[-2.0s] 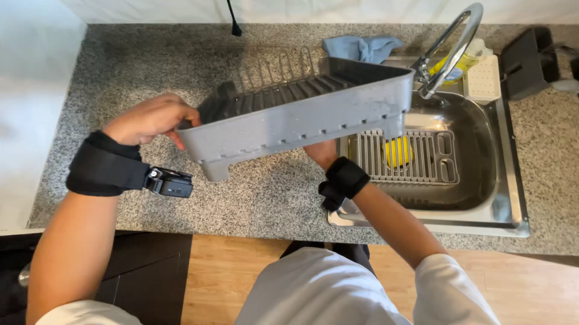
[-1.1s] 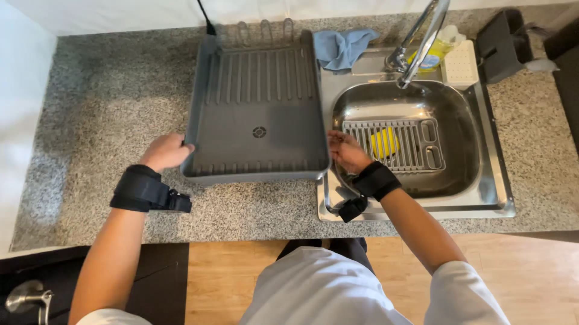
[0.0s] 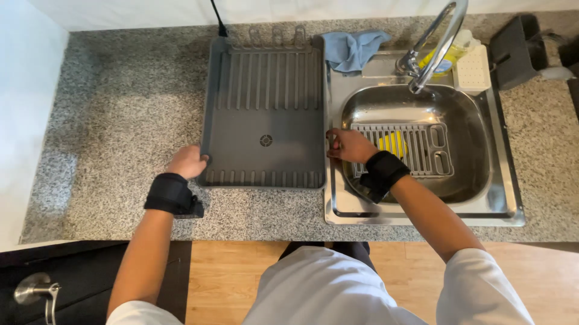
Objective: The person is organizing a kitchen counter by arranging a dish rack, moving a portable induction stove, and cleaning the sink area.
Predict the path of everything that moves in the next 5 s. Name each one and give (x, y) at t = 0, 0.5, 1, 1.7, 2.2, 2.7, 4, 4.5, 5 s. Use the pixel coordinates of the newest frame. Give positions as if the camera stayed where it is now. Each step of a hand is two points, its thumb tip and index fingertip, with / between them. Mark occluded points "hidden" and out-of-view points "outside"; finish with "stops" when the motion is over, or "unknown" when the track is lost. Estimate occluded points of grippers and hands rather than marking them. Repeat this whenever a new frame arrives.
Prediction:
left hand: (207, 158)/(201, 156) (210, 161)/(201, 160) (208, 164)/(200, 162) (200, 156)/(193, 154) (216, 158)/(212, 154) (209, 156)/(201, 154) (211, 149)/(204, 143) stops
right hand: (330, 155)/(327, 136) (331, 152)/(330, 142) (330, 161)/(331, 149) (321, 158)/(322, 141) (341, 147)/(337, 134) (332, 146)/(334, 136) (337, 126)/(333, 113) (325, 132)/(330, 123) (324, 134)/(330, 127)

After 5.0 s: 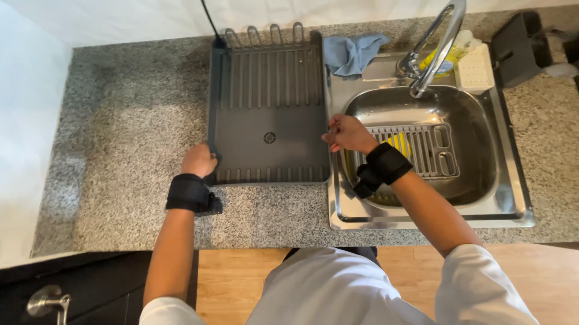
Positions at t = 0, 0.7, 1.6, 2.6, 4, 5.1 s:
light gray slotted plate rack insert: (409, 151) (409, 151) (409, 151) (405, 145) (427, 132) (423, 130)
left hand: (214, 157)/(205, 152) (213, 154)/(206, 153) (301, 114)/(293, 113) (378, 130)/(370, 129) (401, 157)/(408, 148) (375, 146)/(392, 131)
right hand: (323, 137)/(329, 130) (320, 142)/(321, 118) (409, 124)/(411, 123) (446, 143)/(436, 140) (477, 110)/(469, 114) (463, 136)/(453, 133)

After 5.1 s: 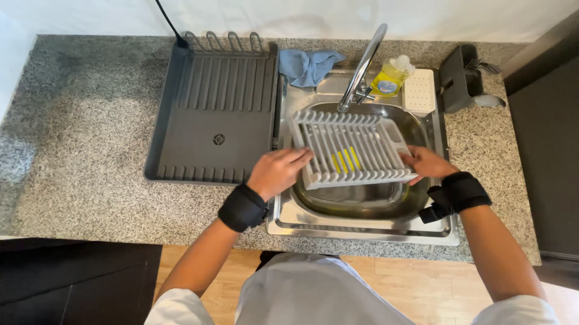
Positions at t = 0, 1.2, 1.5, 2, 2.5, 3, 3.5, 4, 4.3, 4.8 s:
light gray slotted plate rack insert: (352, 150) (214, 88) (218, 86) (221, 82) (220, 81) (209, 94) (201, 101) (228, 115) (231, 114) (230, 109)
left hand: (297, 163)/(312, 151) (196, 118)/(208, 102) (204, 114)/(209, 106) (213, 107)/(218, 100) (211, 108)/(215, 103) (205, 130)/(206, 116) (232, 122)/(231, 113) (217, 120)/(218, 114) (201, 145)/(196, 141) (190, 133)/(191, 131)
right hand: (400, 157)/(395, 152) (268, 99)/(279, 113) (261, 93)/(278, 109) (263, 118)/(266, 111) (267, 119)/(268, 105) (260, 108)/(259, 95) (254, 111)/(257, 94) (253, 131)/(251, 119) (257, 137)/(256, 125) (265, 134)/(256, 120)

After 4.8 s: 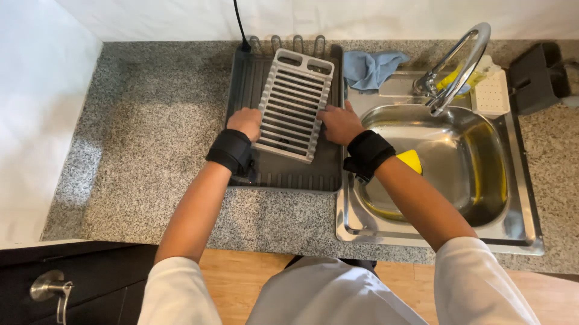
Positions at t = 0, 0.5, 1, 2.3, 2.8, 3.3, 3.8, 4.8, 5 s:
light gray slotted plate rack insert: (294, 106) (290, 122) (286, 124) (271, 98) (274, 92) (284, 82) (283, 82) (275, 71) (275, 71)
left hand: (252, 129)/(252, 127) (247, 140)/(248, 135) (236, 127)/(236, 127) (223, 100)/(224, 95) (250, 130)/(251, 117) (262, 116)/(261, 107) (274, 129)/(274, 96) (326, 116)/(320, 116) (373, 137)/(370, 137)
right hand: (329, 133)/(320, 117) (315, 152)/(317, 138) (307, 144)/(304, 141) (286, 135)/(277, 120) (275, 125)/(270, 109) (316, 130)/(310, 112) (327, 130)/(330, 114) (365, 122)/(367, 120) (397, 124)/(398, 127)

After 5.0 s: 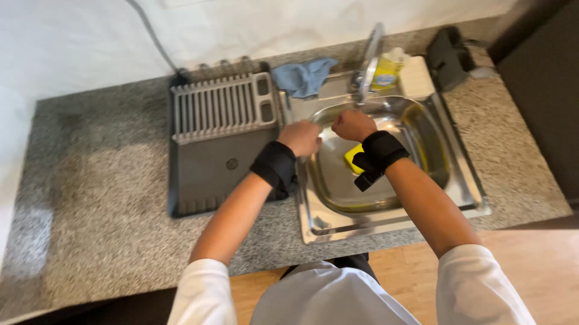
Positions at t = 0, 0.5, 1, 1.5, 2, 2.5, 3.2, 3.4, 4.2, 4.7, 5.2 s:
dark gray cutlery holder with utensils: (450, 58) (450, 58) (447, 52) (451, 54) (406, 113) (343, 136) (250, 73) (248, 69) (253, 70) (251, 80) (251, 80)
left hand: (316, 139)/(314, 139) (390, 122)/(387, 117) (407, 105)/(410, 98) (396, 109)/(397, 98) (380, 127)/(371, 89) (324, 161)/(320, 149) (264, 98)/(252, 86) (260, 85)/(246, 86) (266, 80)/(248, 90) (284, 90)/(273, 92) (347, 142)/(339, 135)
right hand: (335, 123)/(338, 125) (413, 103)/(431, 97) (432, 76)/(447, 72) (452, 72)/(469, 70) (418, 124)/(424, 107) (353, 145)/(345, 126) (266, 106)/(264, 79) (259, 99)/(255, 76) (269, 106)/(269, 94) (315, 121)/(318, 123) (352, 144)/(355, 143)

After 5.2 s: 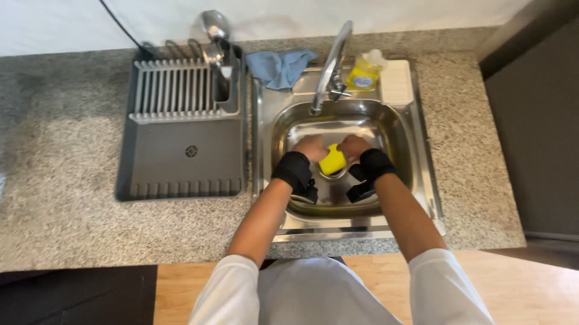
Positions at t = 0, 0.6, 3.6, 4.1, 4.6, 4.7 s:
left hand: (329, 150)/(323, 141) (327, 159)/(325, 159) outside outside outside outside
right hand: (339, 147)/(342, 146) (351, 144)/(351, 145) unknown

